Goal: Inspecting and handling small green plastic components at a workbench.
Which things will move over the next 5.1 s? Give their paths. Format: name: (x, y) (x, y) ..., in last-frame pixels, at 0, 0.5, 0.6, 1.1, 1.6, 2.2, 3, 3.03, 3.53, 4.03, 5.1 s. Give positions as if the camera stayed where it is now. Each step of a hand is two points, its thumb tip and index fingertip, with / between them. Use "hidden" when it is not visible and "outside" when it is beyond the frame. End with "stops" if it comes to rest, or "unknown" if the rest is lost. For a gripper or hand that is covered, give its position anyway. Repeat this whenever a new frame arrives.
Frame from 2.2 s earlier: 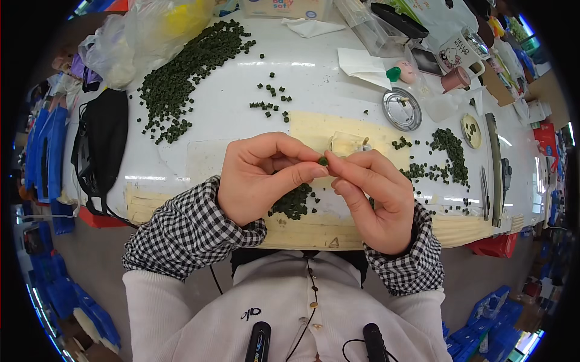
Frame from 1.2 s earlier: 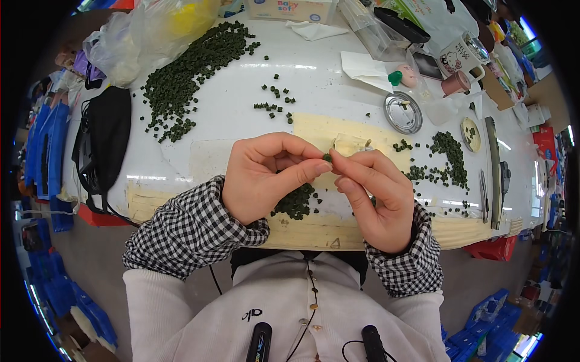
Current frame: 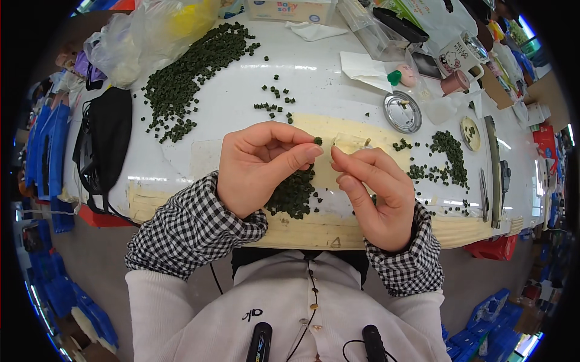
small green plastic component: (318, 141) (318, 140) (318, 139) (317, 138) (316, 137) (317, 136) (326, 151) stops

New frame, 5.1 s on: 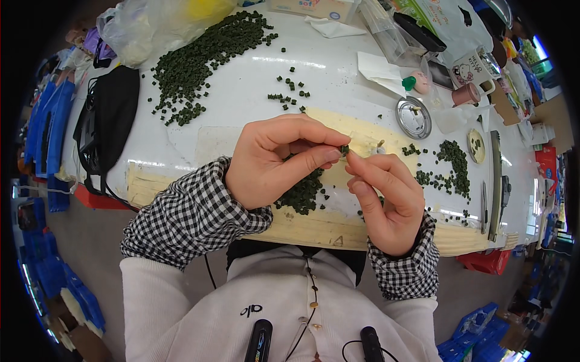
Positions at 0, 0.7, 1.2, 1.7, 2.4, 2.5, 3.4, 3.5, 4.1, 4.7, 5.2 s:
tiny green plastic cap: hidden hidden hidden hidden hidden hidden hidden hidden (400, 200) (379, 195) (363, 195)
left hand: (326, 157)/(343, 140) (328, 161)/(342, 140) (328, 159)/(340, 139) (279, 84)/(283, 71) (322, 201)/(322, 193) (323, 198)/(321, 192) (347, 215)/(354, 206) (345, 215)/(351, 207) (344, 209)/(348, 205) (346, 192)/(356, 176) (346, 203)/(352, 188)
right hand: (354, 185)/(349, 155) (354, 184)/(349, 155) (356, 183)/(350, 154) (374, 205)/(377, 196) (388, 192)/(393, 189) (385, 199)/(390, 193) (383, 198)/(388, 193) (393, 195)/(397, 190) (400, 204)/(395, 190) (376, 205)/(378, 187) (361, 205)/(366, 186)

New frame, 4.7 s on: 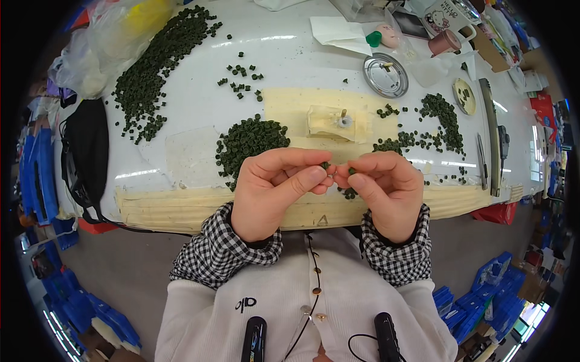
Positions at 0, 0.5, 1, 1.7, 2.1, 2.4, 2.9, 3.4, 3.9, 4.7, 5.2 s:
tiny green plastic cap: (352, 171) (334, 173) (334, 175) hidden hidden hidden hidden hidden hidden hidden hidden
needle applicator with wooden handle: (343, 113) (343, 113) (343, 113) (343, 113) (343, 113) (343, 113) (343, 113) (343, 113) (343, 113) (340, 151) (367, 128)
left hand: (314, 173)/(323, 154) (316, 185)/(320, 169) (318, 186)/(321, 174) (307, 176)/(312, 161) (307, 175)/(316, 160) (313, 176)/(318, 160) (311, 177)/(316, 159) (310, 178)/(317, 163) (311, 172)/(311, 159) stops
right hand: (351, 182)/(349, 162) (335, 184)/(334, 164) (335, 187)/(332, 167) (335, 187)/(326, 162) (334, 186)/(326, 162) (337, 184)/(329, 162) (338, 185)/(329, 162) (338, 185)/(328, 163) (370, 129)/(371, 107) (341, 144)/(347, 139) (368, 123)/(371, 120)

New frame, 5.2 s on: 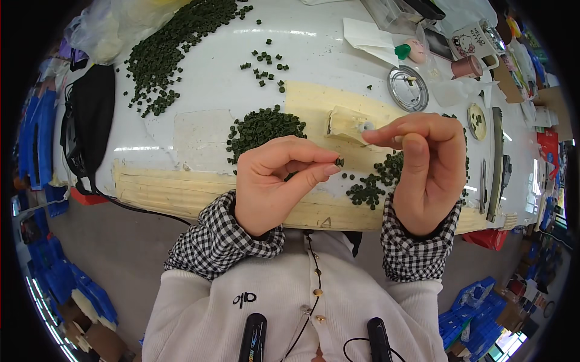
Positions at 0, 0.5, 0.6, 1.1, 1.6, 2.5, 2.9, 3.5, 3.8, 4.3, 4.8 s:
small green plastic component: (340, 162) (338, 160) (338, 160) (338, 162) (338, 162) (227, 95) (205, 86) stops
tiny green plastic cap: hidden hidden hidden hidden hidden (344, 175) (348, 177) (364, 175) (367, 175) (365, 177) (350, 176)
needle applicator with wooden handle: (395, 138) (373, 118) stops
left hand: (325, 172)/(331, 158) (324, 170)/(329, 156) (325, 171)/(328, 157) (323, 172)/(329, 159) (325, 172)/(331, 159) (221, 96)/(219, 89) (295, 191)/(297, 181) (312, 176)/(318, 166) (318, 159)/(325, 148) (337, 182)/(350, 165) (333, 183)/(337, 164)
right hand: (395, 133)/(397, 131) (379, 148)/(381, 127) (364, 175)/(361, 149) (347, 186)/(342, 158) (348, 184)/(342, 156) (353, 183)/(355, 172) (353, 183)/(357, 175) (368, 182)/(368, 173) (368, 180)/(368, 169) (370, 180)/(359, 171) (352, 183)/(353, 172)

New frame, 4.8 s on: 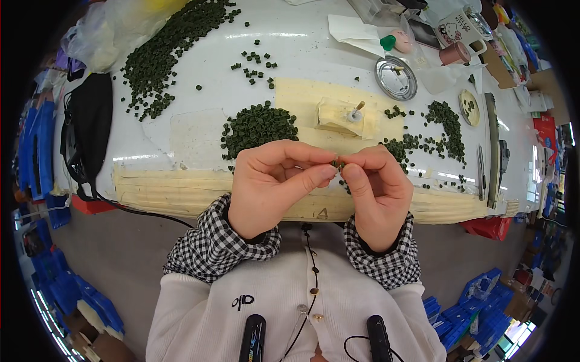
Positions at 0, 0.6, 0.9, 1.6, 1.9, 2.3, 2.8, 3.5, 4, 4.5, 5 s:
small green plastic component: (335, 164) (337, 164) (341, 161) (334, 161) (334, 160) (310, 147) (317, 154) (327, 164) (329, 160) (330, 159) (328, 154)
needle applicator with wooden handle: (360, 106) (360, 106) (360, 106) (360, 106) (360, 106) (360, 106) (360, 106) (360, 106) (360, 106) (360, 106) (360, 124)
left hand: (324, 171)/(327, 153) (327, 177)/(329, 159) (323, 176)/(328, 160) (320, 169)/(327, 154) (319, 169)/(320, 150) (298, 154)/(298, 141) unknown
right hand: (344, 171)/(344, 161) (344, 166)/(345, 160) (345, 168)/(346, 156) (337, 180)/(341, 155) (340, 181)/(344, 155) (346, 187)/(355, 165) (369, 168)/(374, 159) (345, 177)/(346, 159) (337, 181)/(336, 158) (339, 180)/(336, 156) (371, 111)/(376, 97)

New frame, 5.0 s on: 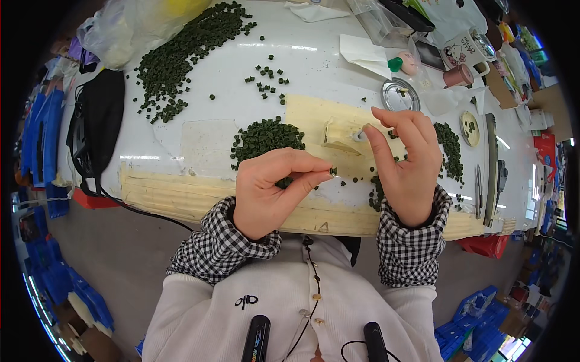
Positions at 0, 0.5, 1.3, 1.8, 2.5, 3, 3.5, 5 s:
needle applicator with wooden handle: (365, 146) (363, 168) (381, 139) (367, 128) stops
right hand: (376, 132)/(381, 119) (365, 163)/(373, 154) (388, 134)/(392, 133) (368, 166)/(369, 147) (342, 192)/(337, 167) (342, 193)/(337, 170) (342, 195)/(338, 171) (344, 201)/(344, 178)

